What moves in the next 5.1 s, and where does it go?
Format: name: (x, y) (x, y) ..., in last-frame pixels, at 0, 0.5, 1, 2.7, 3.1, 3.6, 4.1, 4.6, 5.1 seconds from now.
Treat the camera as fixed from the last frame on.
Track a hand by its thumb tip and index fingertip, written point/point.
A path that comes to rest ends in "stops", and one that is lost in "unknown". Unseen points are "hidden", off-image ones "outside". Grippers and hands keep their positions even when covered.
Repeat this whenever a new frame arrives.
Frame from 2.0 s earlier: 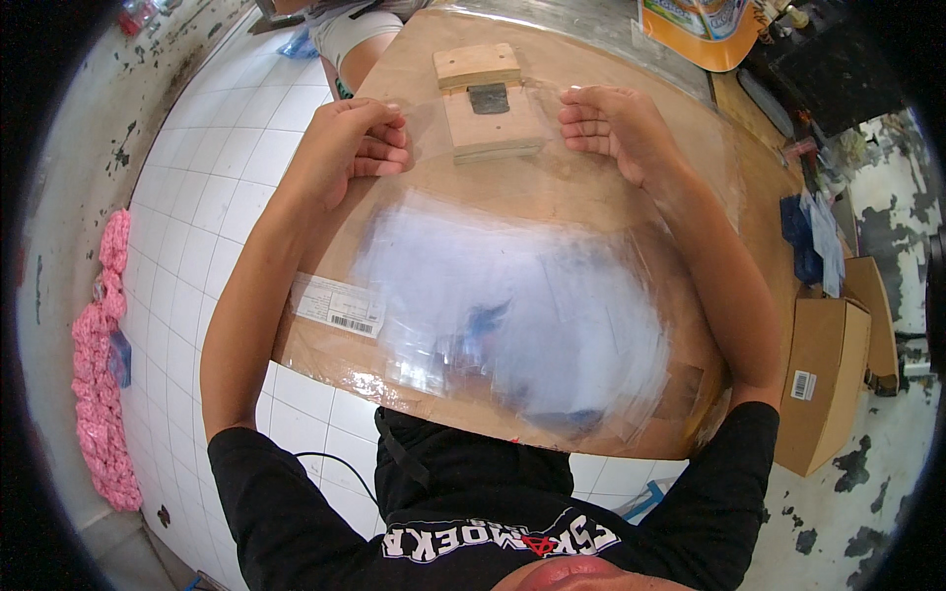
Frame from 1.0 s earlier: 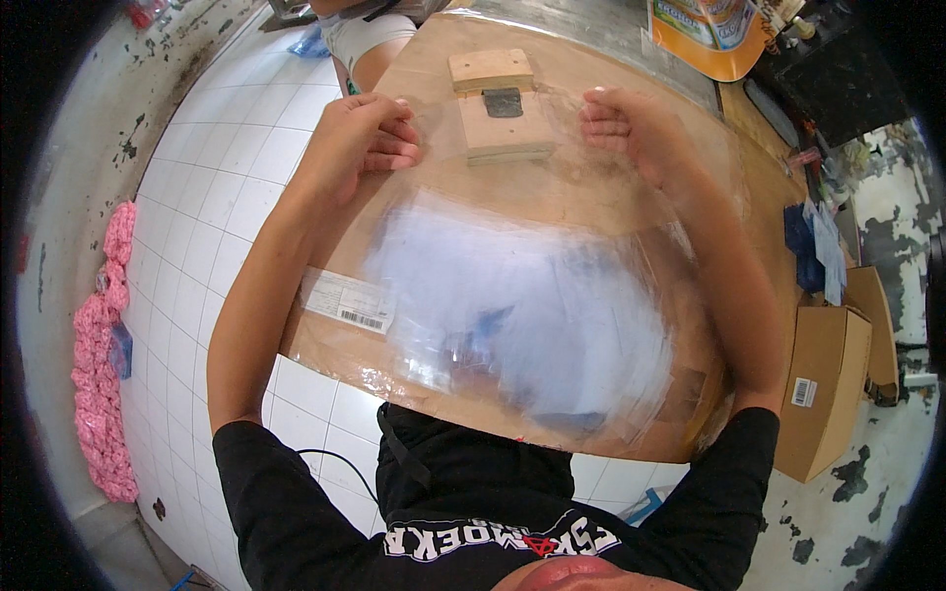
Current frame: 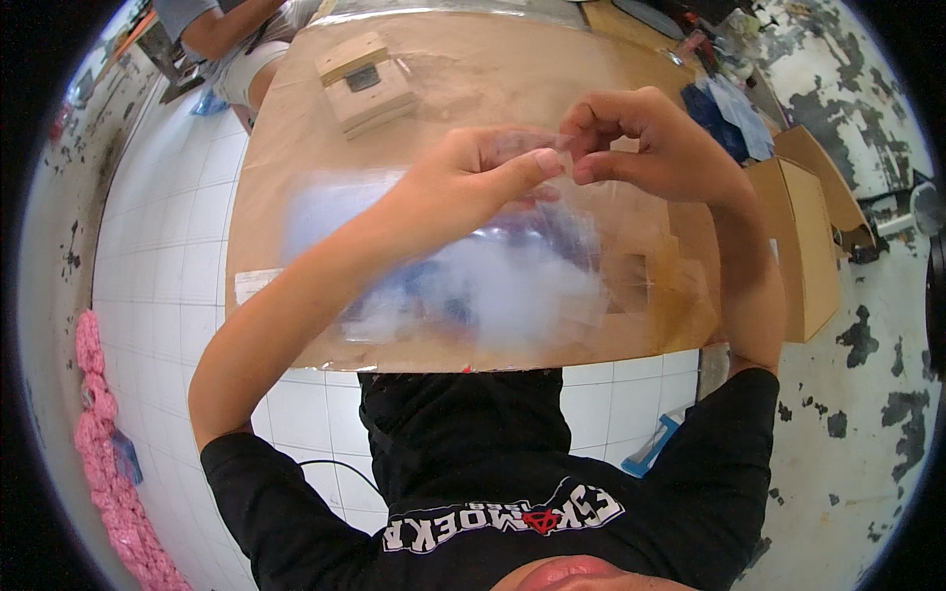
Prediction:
clear plastic sheet: (540, 192) (552, 215) (516, 197) (530, 231) (526, 230) (553, 150) (507, 162) (506, 193) (510, 193)
left hand: (559, 158)/(562, 160) (480, 94)/(530, 110) (460, 120)/(501, 116) (507, 187)/(542, 185) (518, 197)/(543, 189) (417, 109)/(444, 117) (440, 122)/(453, 118) (480, 159)/(500, 146) (490, 166)/(504, 152)
right hand: (581, 171)/(567, 141) (592, 388)/(557, 334) (508, 362)/(471, 278) (541, 191)/(517, 158) (537, 189)/(526, 168) (737, 88)/(724, 80) (493, 229)/(501, 210) (511, 158)/(489, 111) (514, 163)/(498, 127)

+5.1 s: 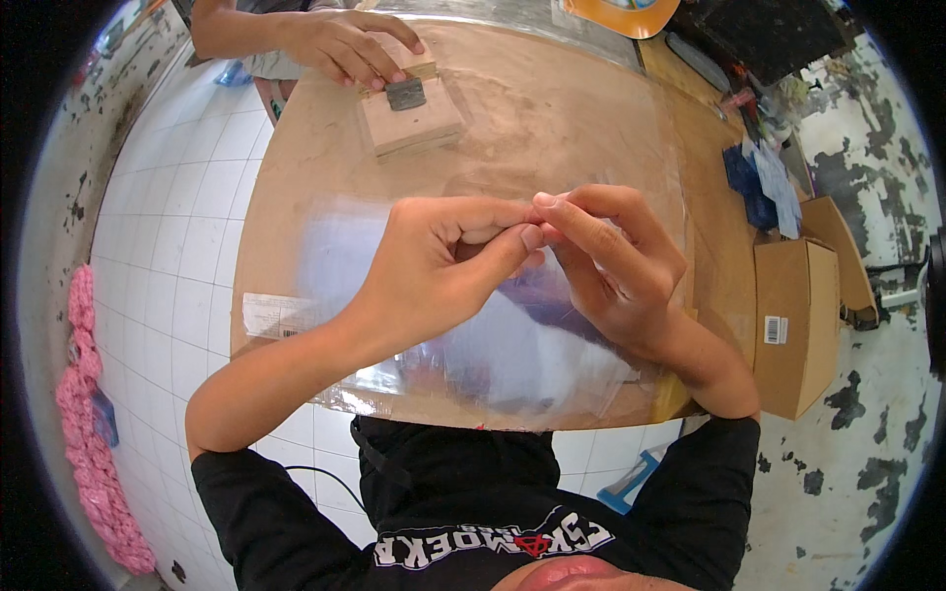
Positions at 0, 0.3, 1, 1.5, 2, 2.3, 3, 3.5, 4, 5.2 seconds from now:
clear plastic sheet: (547, 269) (545, 272) (546, 281) (547, 284) (548, 286) (546, 292) (558, 285) (563, 297) (559, 302) (424, 199)
left hand: (531, 236)/(546, 218) (532, 236)/(544, 223) (528, 246)/(546, 248) (529, 254)/(533, 263) (529, 255)/(540, 260) (528, 253)/(541, 256) (542, 253)/(554, 246) (540, 255)/(550, 273) (425, 251)/(422, 268) (346, 178)/(350, 221)
right hand: (555, 233)/(549, 198) (551, 230)/(553, 215) (552, 264)/(551, 238) (555, 257)/(548, 242) (557, 262)/(547, 247) (555, 268)/(548, 254) (562, 248)/(566, 237) (555, 267)/(576, 265) (834, 152)/(825, 152) (490, 116)/(501, 143)

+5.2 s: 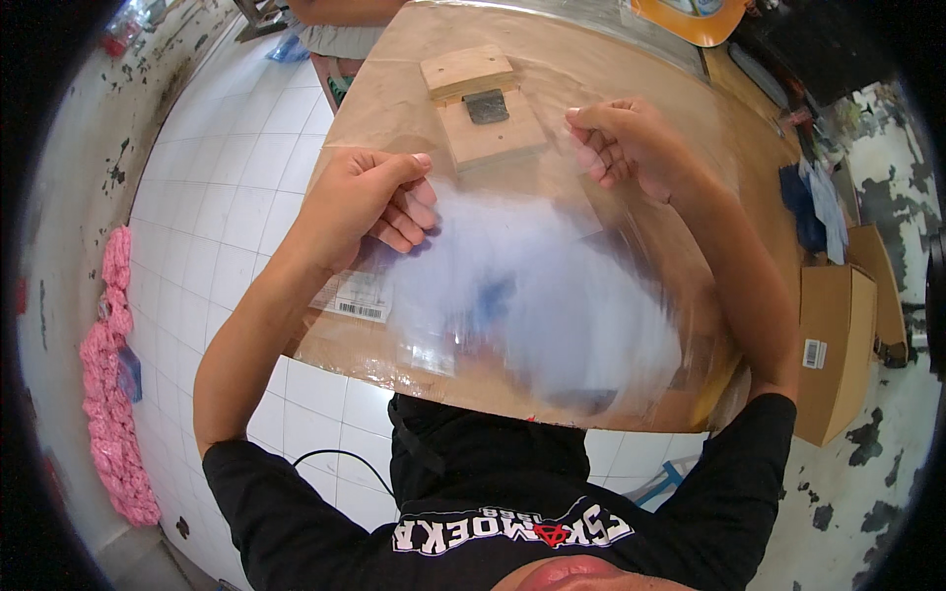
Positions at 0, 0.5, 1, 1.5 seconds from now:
clear plastic sheet: (503, 185) (493, 148) stops
left hand: (425, 155)/(425, 199) (414, 121)/(416, 159) (407, 120)/(409, 154) (403, 128)/(407, 152)
right hand: (573, 110)/(580, 138) (562, 90)/(566, 119) (570, 89)/(566, 112) (574, 93)/(568, 111)

